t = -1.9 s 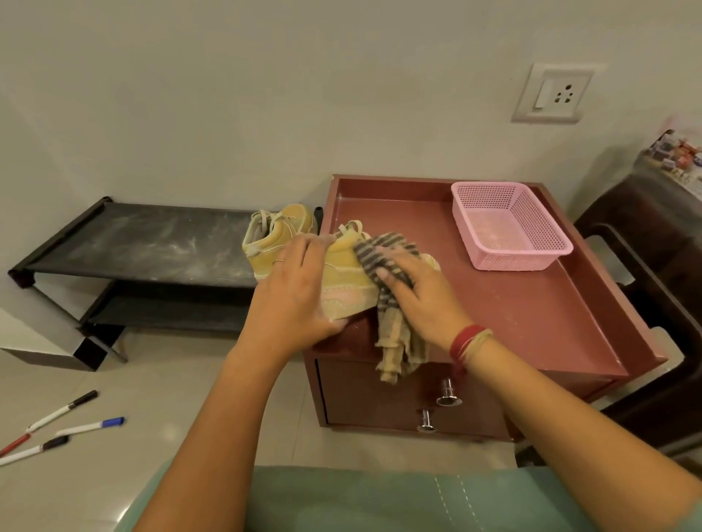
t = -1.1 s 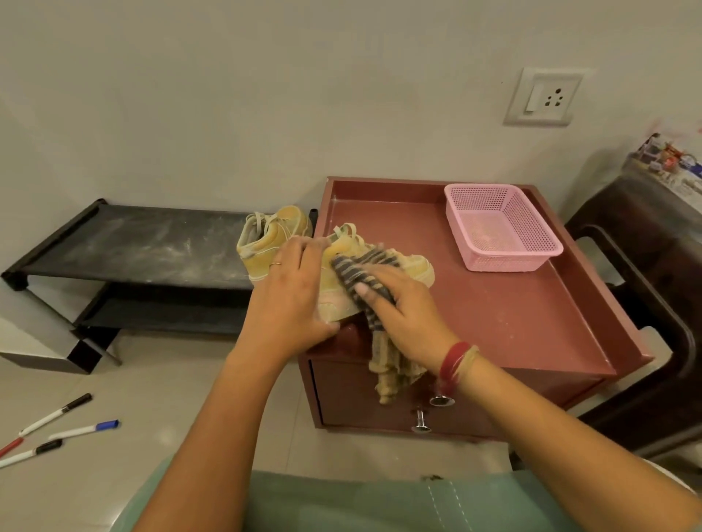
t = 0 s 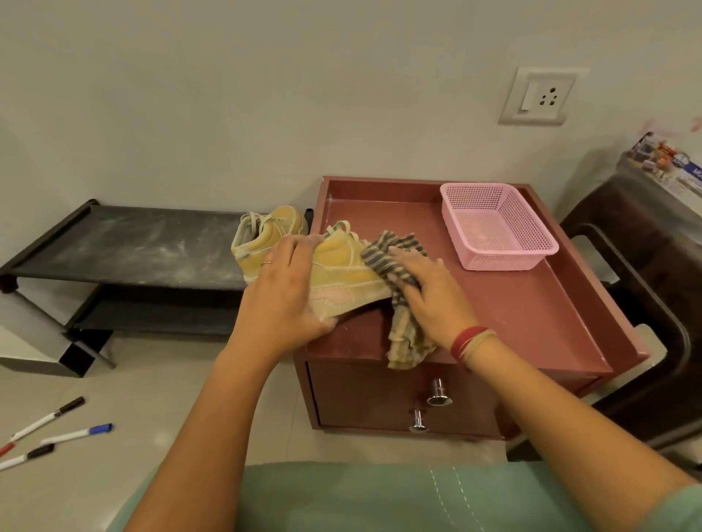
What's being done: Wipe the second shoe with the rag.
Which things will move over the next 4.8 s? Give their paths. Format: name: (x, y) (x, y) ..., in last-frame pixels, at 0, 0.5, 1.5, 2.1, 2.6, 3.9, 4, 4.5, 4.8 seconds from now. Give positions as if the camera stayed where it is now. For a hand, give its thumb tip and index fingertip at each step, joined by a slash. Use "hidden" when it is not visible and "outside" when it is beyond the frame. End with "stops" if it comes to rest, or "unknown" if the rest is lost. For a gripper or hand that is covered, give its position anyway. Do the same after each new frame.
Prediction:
yellow sneaker: (340, 277) (343, 275) (339, 272) (344, 278) (359, 277) (354, 288) stops
striped checked rag: (401, 294) (436, 303) (403, 294) (397, 300) (392, 297) (428, 321) (437, 326) (479, 303) (435, 333)
left hand: (339, 318)/(323, 239) (339, 315)/(319, 232) (355, 299)/(318, 233) (355, 283)/(338, 259) (342, 283)/(339, 269) (348, 277)/(343, 261) stops
right hand: (393, 270)/(385, 246) (428, 258)/(423, 257) (378, 276)/(370, 253) (372, 274)/(369, 246) (380, 263)/(376, 243) (420, 307)/(391, 275) (438, 298)/(415, 269) (486, 262)/(471, 236) (417, 313)/(405, 281)

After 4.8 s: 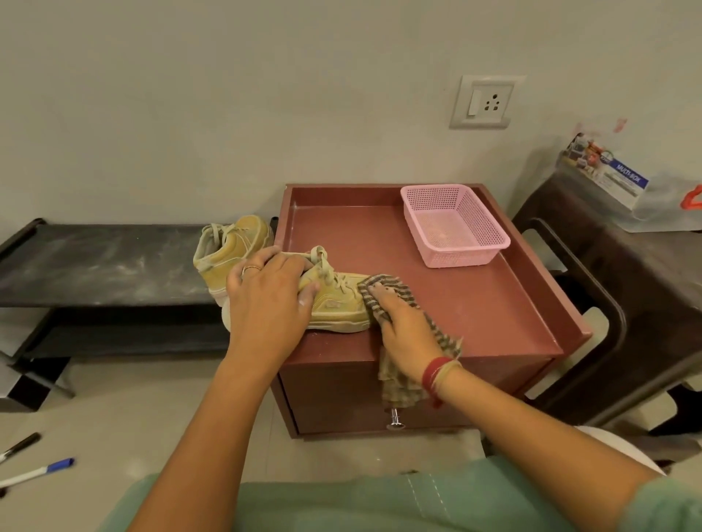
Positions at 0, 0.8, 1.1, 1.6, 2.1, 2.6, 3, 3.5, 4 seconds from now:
yellow sneaker: (320, 296) (317, 300) (312, 301) (316, 300) (305, 300) (315, 281) (322, 255) (311, 259) (313, 265)
striped checked rag: (400, 331) (392, 325) (401, 326) (410, 328) (390, 332) (390, 326) (395, 240) (345, 267) (362, 286)
left hand: (313, 284)/(308, 271) (312, 260)/(311, 275) (304, 268)/(300, 278) (274, 253)/(238, 251) (261, 258)/(249, 271) (285, 255)/(250, 235) (346, 262)/(272, 197) (339, 268)/(285, 215) (334, 282)/(280, 228)
right hand: (383, 314)/(370, 283) (376, 295)/(353, 285) (386, 296)/(356, 282) (397, 292)/(378, 268) (380, 314)/(358, 284) (398, 302)/(374, 274) (401, 200)/(389, 176) (331, 265)/(317, 236) (345, 249)/(332, 233)

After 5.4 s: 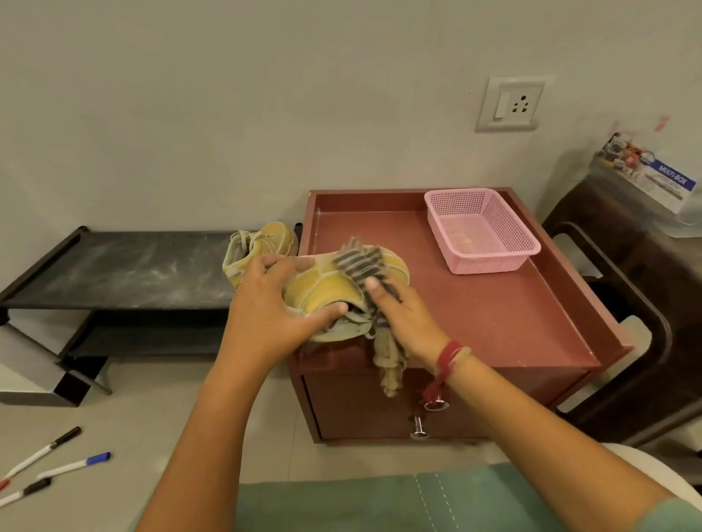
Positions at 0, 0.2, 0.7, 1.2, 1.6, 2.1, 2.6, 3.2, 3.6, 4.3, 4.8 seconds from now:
striped checked rag: (378, 305) (357, 311) (366, 303) (417, 293) (389, 318) (364, 320) (383, 326) (351, 306) (375, 300) (413, 316) (386, 322)
left hand: (347, 306)/(316, 255) (346, 304)/(317, 254) (349, 306)/(312, 258) (335, 307)/(304, 261) (356, 312)/(318, 264) (342, 310)/(320, 260) (348, 309)/(318, 259) (349, 315)/(310, 239) (350, 325)/(310, 235) (351, 312)/(323, 268) (348, 309)/(321, 265)
right hand: (356, 277)/(350, 254) (339, 308)/(330, 271) (342, 301)/(343, 265) (421, 250)/(416, 243) (363, 296)/(365, 264) (350, 322)/(341, 287) (357, 301)/(357, 273) (332, 315)/(318, 283) (349, 275)/(348, 255) (425, 257)/(418, 260) (379, 285)/(376, 276)

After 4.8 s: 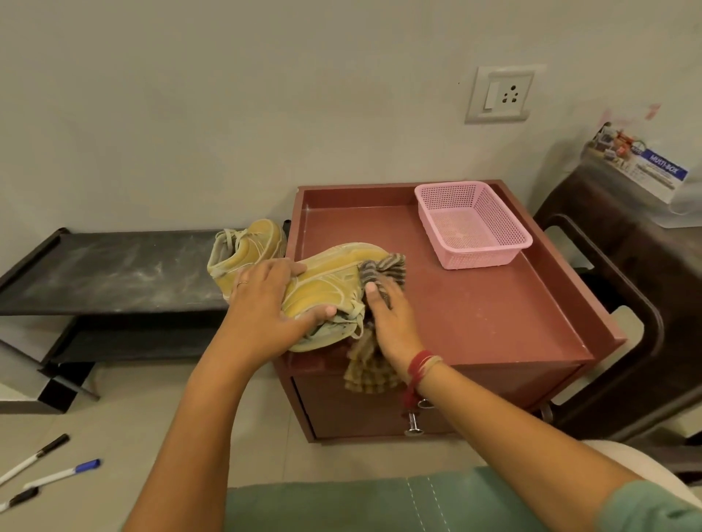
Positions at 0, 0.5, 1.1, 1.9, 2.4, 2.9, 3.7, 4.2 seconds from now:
striped checked rag: (376, 320) (400, 294) (429, 285) (367, 308) (388, 318) (387, 320) (400, 313) (398, 314)
left hand: (334, 309)/(307, 264) (333, 318)/(308, 265) (333, 315)/(309, 264) (331, 322)/(308, 265) (333, 322)/(308, 266) (335, 322)/(310, 266) (317, 290)/(312, 271) (305, 287)/(305, 264)
right hand: (368, 283)/(365, 273) (424, 249)/(424, 244) (435, 236)/(425, 233) (351, 302)/(349, 269) (369, 276)/(371, 257) (387, 264)/(385, 252) (370, 295)/(373, 264) (363, 290)/(360, 268)

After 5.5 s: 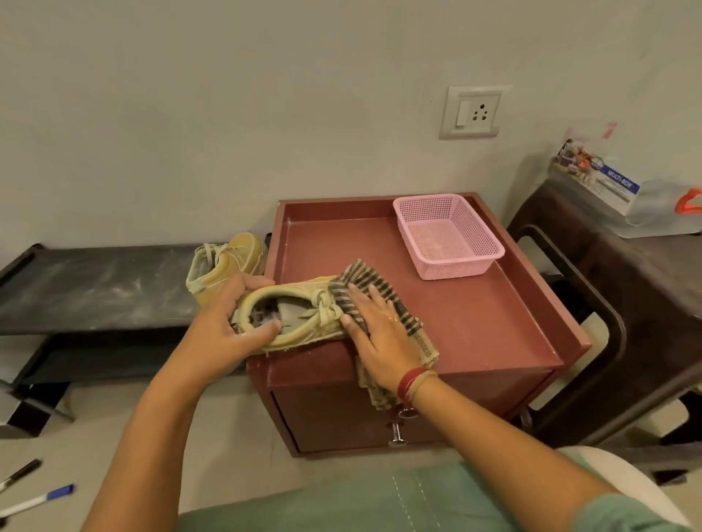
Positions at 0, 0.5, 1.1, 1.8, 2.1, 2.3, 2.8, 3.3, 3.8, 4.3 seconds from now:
yellow sneaker: (307, 313) (308, 313) (307, 283) (329, 289) (322, 290) (308, 306) (307, 302) (296, 309) (269, 310) (282, 313)
striped checked rag: (381, 324) (383, 332) (377, 257) (359, 273) (352, 274) (309, 279) (348, 303) (360, 301) (321, 326) (333, 314)
left hand: (281, 325)/(281, 288) (285, 342)/(262, 285) (327, 307)/(265, 223) (362, 314)/(300, 230) (349, 314)/(287, 231) (329, 320)/(273, 245) (340, 329)/(272, 251) (301, 338)/(260, 240) (309, 339)/(240, 254) (322, 343)/(255, 262)
right hand: (343, 314)/(344, 283) (369, 301)/(373, 279) (390, 211)/(368, 214) (338, 245)/(316, 215) (334, 240)/(313, 214) (295, 291)/(271, 262) (321, 268)/(306, 238) (354, 238)/(341, 237) (291, 284)/(282, 254) (302, 270)/(301, 249)

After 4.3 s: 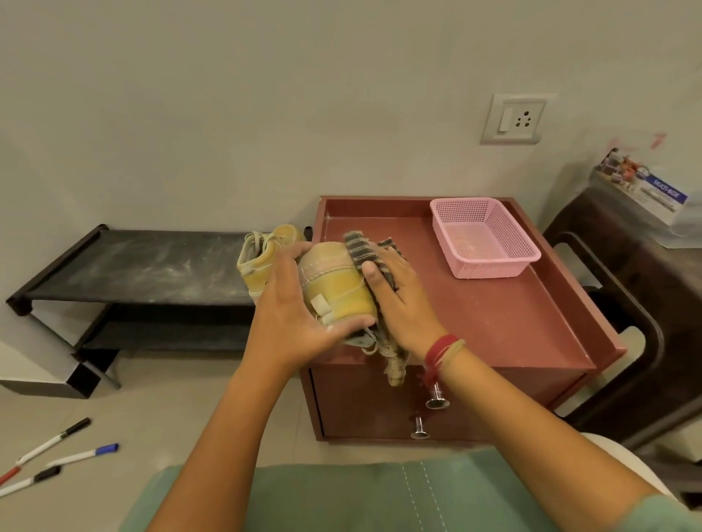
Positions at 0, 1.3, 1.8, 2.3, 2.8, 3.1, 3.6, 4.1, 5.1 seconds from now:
yellow sneaker: (340, 291) (346, 299) (343, 298) (349, 304) (346, 305) (351, 305) (358, 301) stops
striped checked rag: (383, 296) (375, 303) (376, 302) (395, 307) (382, 306) (390, 306) (413, 310) (410, 307) (411, 305)
left hand: (375, 319)/(318, 244) (344, 332)/(328, 255) (341, 325)/(328, 255) (340, 336)/(323, 259) (336, 338)/(325, 257) (336, 336)/(333, 267) (364, 345)/(339, 268) (380, 343)/(346, 274) (374, 349)/(352, 272)
right hand: (361, 253)/(354, 237) (354, 284)/(344, 260) (348, 288)/(342, 261) (365, 281)/(364, 262) (353, 284)/(352, 261) (365, 279)/(365, 257) (392, 267)/(396, 253) (388, 266)/(387, 251) (387, 282)/(386, 255)

